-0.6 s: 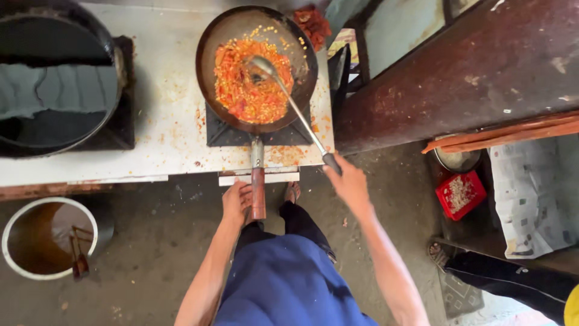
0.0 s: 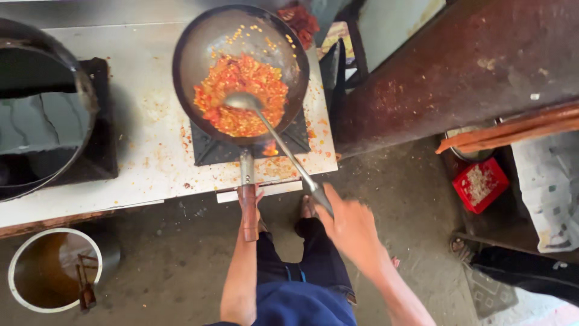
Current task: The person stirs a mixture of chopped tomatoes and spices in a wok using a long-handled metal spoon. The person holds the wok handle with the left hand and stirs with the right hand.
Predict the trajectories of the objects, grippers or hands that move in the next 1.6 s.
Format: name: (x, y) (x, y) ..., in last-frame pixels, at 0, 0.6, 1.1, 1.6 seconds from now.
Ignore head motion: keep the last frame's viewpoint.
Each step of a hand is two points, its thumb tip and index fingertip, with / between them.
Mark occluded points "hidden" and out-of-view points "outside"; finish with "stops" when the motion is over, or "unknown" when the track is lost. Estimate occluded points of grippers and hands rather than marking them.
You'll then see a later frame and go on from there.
long-handled metal spoon: (282, 145) (300, 137) (322, 134) (292, 157)
wok with wooden handle: (241, 75) (241, 75) (261, 100) (238, 107)
left hand: (253, 184)/(255, 181) (251, 187)/(237, 188) (269, 219)/(273, 220) (269, 226)/(269, 229)
right hand: (320, 208)/(327, 186) (346, 191)/(346, 169) (361, 184)/(362, 160) (344, 209)/(344, 186)

